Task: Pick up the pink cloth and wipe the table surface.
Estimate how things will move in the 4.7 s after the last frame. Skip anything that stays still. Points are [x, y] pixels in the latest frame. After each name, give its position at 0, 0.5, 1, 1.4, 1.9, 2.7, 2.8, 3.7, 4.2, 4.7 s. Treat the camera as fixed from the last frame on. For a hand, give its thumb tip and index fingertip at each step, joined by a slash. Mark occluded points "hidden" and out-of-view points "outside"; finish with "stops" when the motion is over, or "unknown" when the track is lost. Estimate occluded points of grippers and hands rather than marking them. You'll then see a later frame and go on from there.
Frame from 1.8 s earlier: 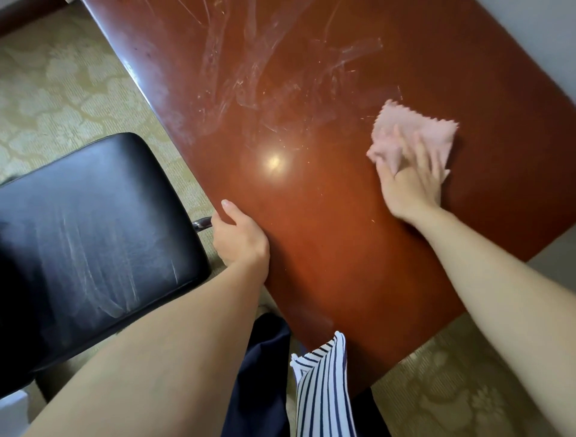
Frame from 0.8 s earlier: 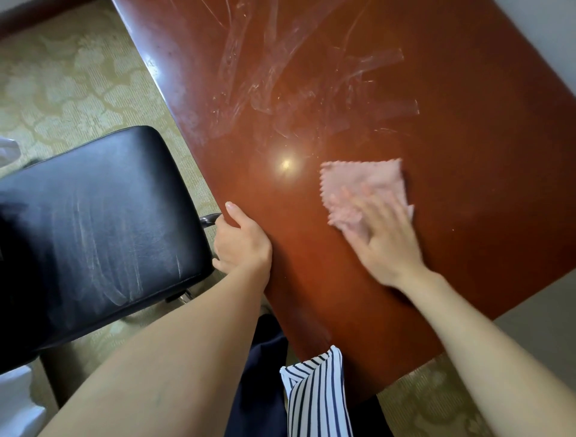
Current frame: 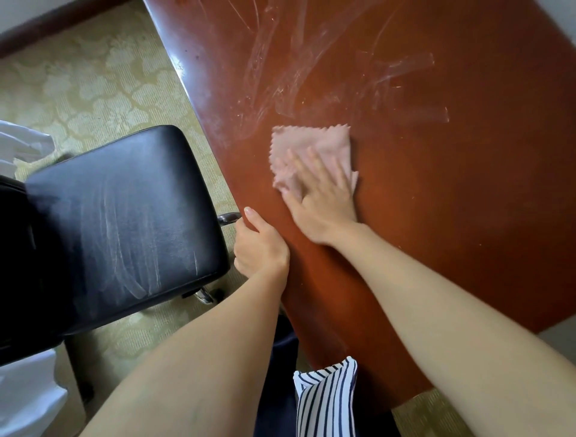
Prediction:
pink cloth: [312, 160] [381, 197] [444, 96] [320, 127] [271, 197] [284, 141] [265, 123] [256, 135] [247, 115] [223, 98]
left hand: [243, 211]/[249, 217] [243, 211]/[250, 218] [242, 212]/[245, 217] [242, 211]/[244, 213] [219, 209]/[231, 213] [211, 168]/[223, 172] [210, 167]/[222, 172] [212, 167]/[228, 176] stops
right hand: [283, 181]/[287, 144] [362, 220]/[365, 182] [401, 109]/[417, 90] [292, 153]/[294, 115] [246, 224]/[251, 189] [258, 163]/[259, 125] [246, 151]/[243, 113] [243, 168]/[238, 137] [227, 142]/[224, 114] [201, 133]/[199, 106]

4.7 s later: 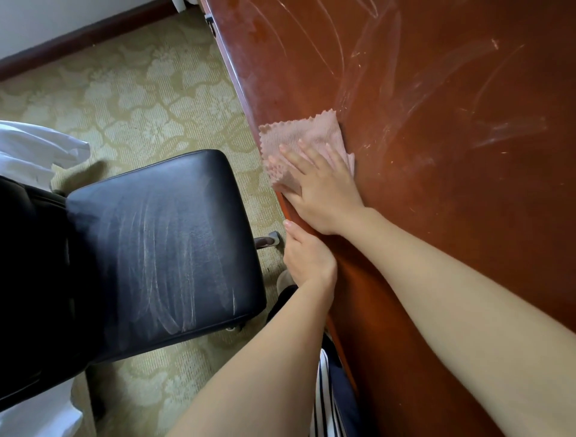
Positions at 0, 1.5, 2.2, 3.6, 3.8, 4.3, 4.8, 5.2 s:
pink cloth: [305, 151] [366, 224] [490, 156] [569, 141] [513, 132] [561, 188] [499, 84] [401, 116]
left hand: [284, 223]/[291, 225] [285, 222]/[295, 231] [284, 224]/[289, 230] [423, 214]/[442, 184] [421, 212]/[441, 183] [418, 212]/[441, 186] [419, 211]/[441, 185] [414, 215]/[414, 203]
right hand: [279, 189]/[276, 157] [339, 245]/[330, 213] [436, 159]/[455, 147] [513, 134]/[526, 131] [467, 141]/[472, 123] [516, 196]/[527, 170] [446, 88]/[460, 72] [377, 134]/[380, 109]

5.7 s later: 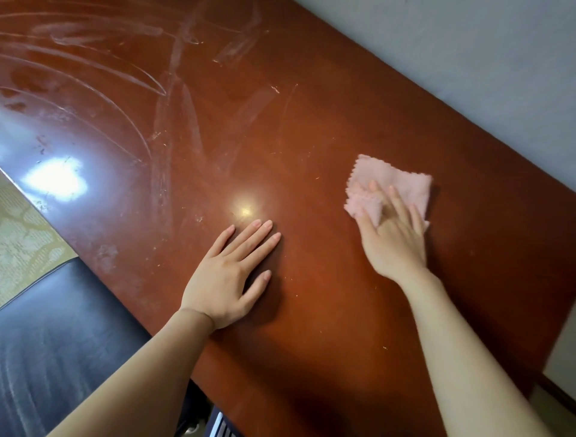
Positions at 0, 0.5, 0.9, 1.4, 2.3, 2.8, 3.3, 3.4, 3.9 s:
pink cloth: [388, 194] [344, 218] [297, 121] [280, 113] [381, 180] [295, 124] [320, 219] [336, 258] [325, 280]
right hand: [361, 207]/[364, 192] [307, 229]/[312, 193] [262, 134]/[269, 113] [251, 131]/[260, 112] [344, 191]/[354, 167] [265, 141]/[271, 123] [295, 239]/[297, 223] [307, 278]/[307, 256] [313, 299]/[299, 278]

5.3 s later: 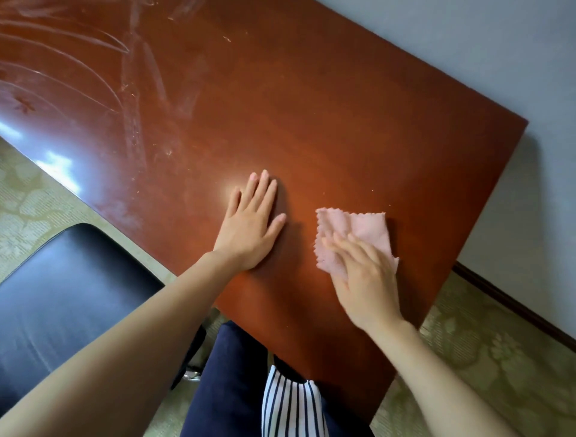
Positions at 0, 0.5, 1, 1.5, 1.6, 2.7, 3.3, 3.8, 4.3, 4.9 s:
pink cloth: [355, 244] [417, 168] [359, 275] [406, 194] [406, 188] [418, 194] [281, 241] [166, 211] [122, 182] [152, 196]
left hand: [282, 210]/[273, 175] [298, 220]/[283, 182] [299, 220]/[284, 182] [299, 221]/[283, 183] [299, 221]/[283, 183] [301, 221]/[284, 182] [218, 223]/[202, 191] [107, 236]/[138, 228] [100, 229]/[137, 226] [106, 224]/[136, 219]
right hand: [334, 256]/[328, 239] [387, 165]/[388, 151] [340, 302]/[333, 277] [382, 199]/[383, 185] [381, 189]/[382, 173] [385, 198]/[395, 176] [255, 277]/[251, 246] [154, 250]/[139, 227] [112, 215]/[90, 195] [144, 224]/[132, 214]

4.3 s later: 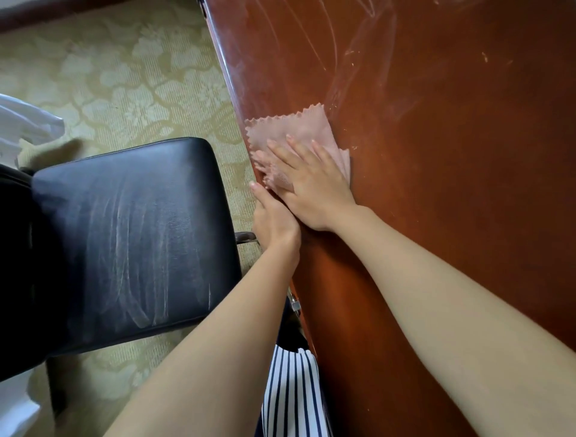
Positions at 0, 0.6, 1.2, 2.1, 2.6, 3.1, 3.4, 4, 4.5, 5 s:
pink cloth: [296, 150] [320, 185] [294, 147] [364, 122] [360, 232] [405, 186] [356, 126] [307, 167] [351, 256] [357, 286]
left hand: [250, 182]/[270, 191] [257, 180]/[273, 184] [258, 179]/[271, 182] [262, 177]/[271, 185] [264, 176]/[273, 187] [265, 177]/[270, 187] [264, 177]/[269, 188] [263, 171]/[282, 184] [310, 223]/[297, 211] [337, 237]/[334, 238]
right hand: [269, 177]/[261, 144] [298, 209]/[286, 187] [266, 162]/[269, 133] [322, 135]/[336, 101] [327, 265]/[328, 222] [361, 197]/[379, 155] [317, 140]/[329, 103] [279, 181]/[282, 152] [327, 282]/[310, 251] [378, 275]/[385, 246]

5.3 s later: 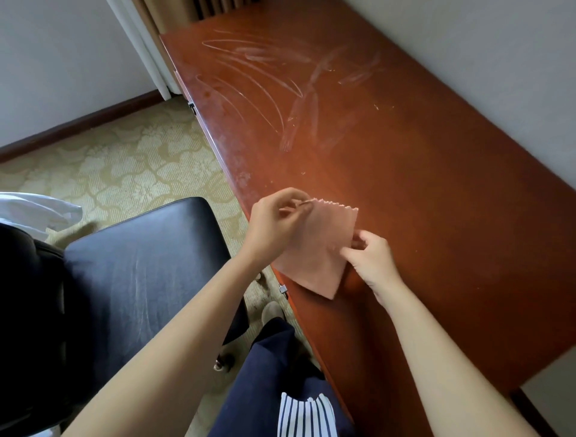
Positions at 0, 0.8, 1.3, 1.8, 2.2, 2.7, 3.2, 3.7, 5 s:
pink cloth: [315, 246] [366, 99] [305, 172] [288, 153] [273, 134] [345, 147] [294, 120] [291, 179] [294, 167]
left hand: [307, 202]/[311, 203] [261, 108]/[259, 98] [234, 153]/[211, 153] [231, 145]/[215, 149] [232, 144]/[216, 150] [233, 144]/[216, 151] [236, 143]/[216, 150] [233, 142]/[216, 150] [239, 145]/[216, 151]
right hand: [332, 246]/[336, 233] [383, 93]/[372, 78] [301, 204]/[292, 178] [273, 162]/[275, 146] [267, 147]/[264, 137] [329, 155]/[330, 138] [272, 133]/[279, 111] [267, 200]/[270, 179] [273, 184]/[280, 163]

